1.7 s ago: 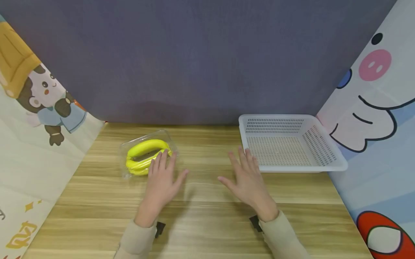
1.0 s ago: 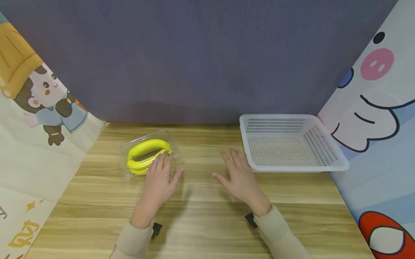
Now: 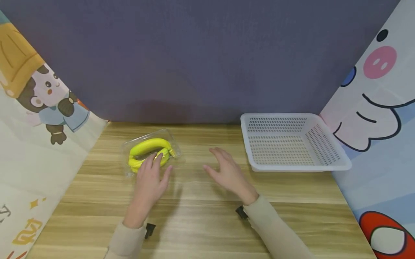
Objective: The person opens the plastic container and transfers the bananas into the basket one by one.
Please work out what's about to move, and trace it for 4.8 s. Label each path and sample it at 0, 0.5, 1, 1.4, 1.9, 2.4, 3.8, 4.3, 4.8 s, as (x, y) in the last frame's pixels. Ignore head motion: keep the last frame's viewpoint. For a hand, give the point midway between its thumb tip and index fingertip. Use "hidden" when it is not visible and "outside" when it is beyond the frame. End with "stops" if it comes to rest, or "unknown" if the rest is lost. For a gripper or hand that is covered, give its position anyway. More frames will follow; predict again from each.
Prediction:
left hand: (166, 161) (156, 160) (148, 159) (139, 159) (133, 159) (131, 161) (130, 162) unknown
right hand: (209, 158) (202, 156) (197, 154) (192, 151) (188, 151) (185, 151) (177, 150) stops

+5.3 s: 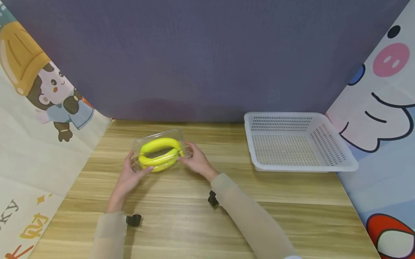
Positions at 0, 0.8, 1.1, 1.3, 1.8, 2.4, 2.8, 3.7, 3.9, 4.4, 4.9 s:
clear plastic clamshell container of bananas: (160, 153) (168, 153) (172, 152) (174, 152) (179, 151) (185, 151) (189, 151) (198, 152) (200, 153) (205, 155) (207, 157)
right hand: (182, 150) (190, 151) (194, 151) (196, 151) (202, 152) (208, 153) (212, 153) (222, 156) (224, 157) (229, 160) (231, 163)

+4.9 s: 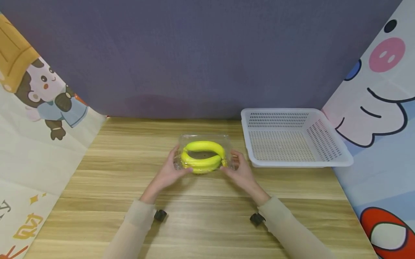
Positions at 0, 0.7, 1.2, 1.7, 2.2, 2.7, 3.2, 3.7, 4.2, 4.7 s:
left hand: (186, 157) (187, 162) (188, 163) stops
right hand: (228, 160) (229, 165) (230, 166) (231, 167) (231, 168) (233, 169) (233, 169) (231, 168) (230, 167) (225, 168)

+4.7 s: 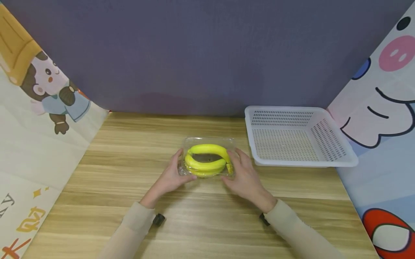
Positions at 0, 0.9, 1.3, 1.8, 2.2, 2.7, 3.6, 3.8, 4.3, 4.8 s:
right hand: (227, 166) (219, 164) (218, 164) (217, 164) (218, 164) (219, 164) stops

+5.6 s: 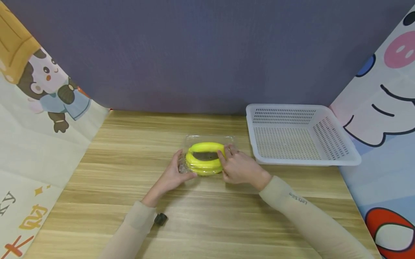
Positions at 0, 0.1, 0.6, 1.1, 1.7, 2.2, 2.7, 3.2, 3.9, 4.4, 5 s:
right hand: (223, 160) (223, 160) (224, 159) (224, 157) (224, 157) (224, 156) (225, 156) (225, 153) (225, 147) (227, 140) (231, 132)

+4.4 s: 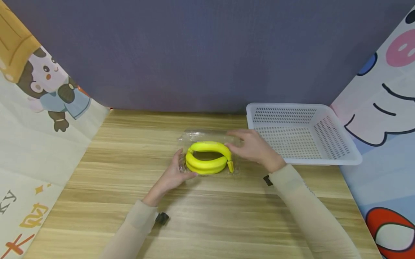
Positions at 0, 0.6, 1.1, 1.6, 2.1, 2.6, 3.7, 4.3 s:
right hand: (227, 140) (232, 132) (235, 126) (238, 122) (239, 117) (239, 114) (241, 115) (234, 120)

